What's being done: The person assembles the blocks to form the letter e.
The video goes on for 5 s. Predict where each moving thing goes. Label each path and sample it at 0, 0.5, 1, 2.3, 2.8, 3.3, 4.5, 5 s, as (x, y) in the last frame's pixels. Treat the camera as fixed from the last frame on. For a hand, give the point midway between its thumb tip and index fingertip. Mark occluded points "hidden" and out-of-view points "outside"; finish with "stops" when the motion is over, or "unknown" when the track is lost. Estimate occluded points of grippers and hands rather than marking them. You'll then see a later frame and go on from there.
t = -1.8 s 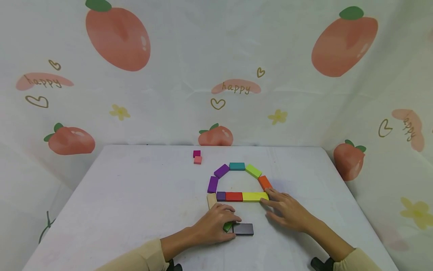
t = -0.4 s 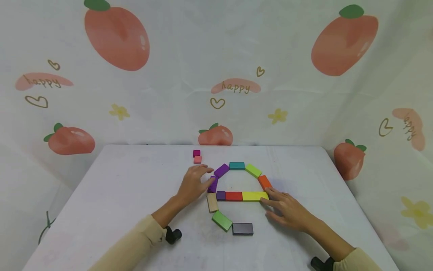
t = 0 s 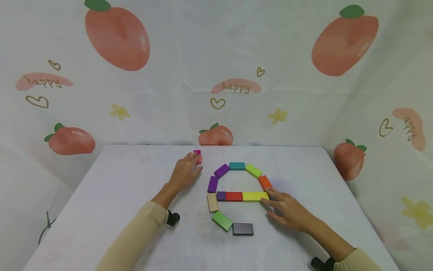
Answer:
small pink square block: (198, 160) (197, 162) (196, 170) (198, 176) (213, 184) (241, 208) (260, 230) (259, 229)
left hand: (198, 162) (193, 167) (192, 172) (193, 179) (210, 188) (238, 212) (259, 233) (258, 232)

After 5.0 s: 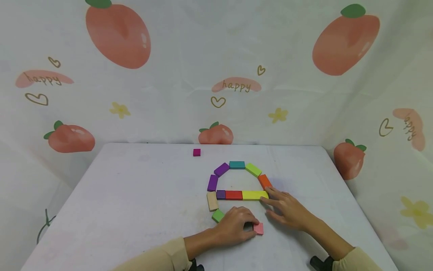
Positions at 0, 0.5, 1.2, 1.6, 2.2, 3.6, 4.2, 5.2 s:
small magenta square block: (197, 152) (197, 152) (197, 152) (197, 152) (197, 153) (198, 165) (207, 169) (257, 209)
left hand: (258, 230) (256, 227) (216, 172) (198, 161) (195, 157) (193, 168) (204, 172) (255, 215)

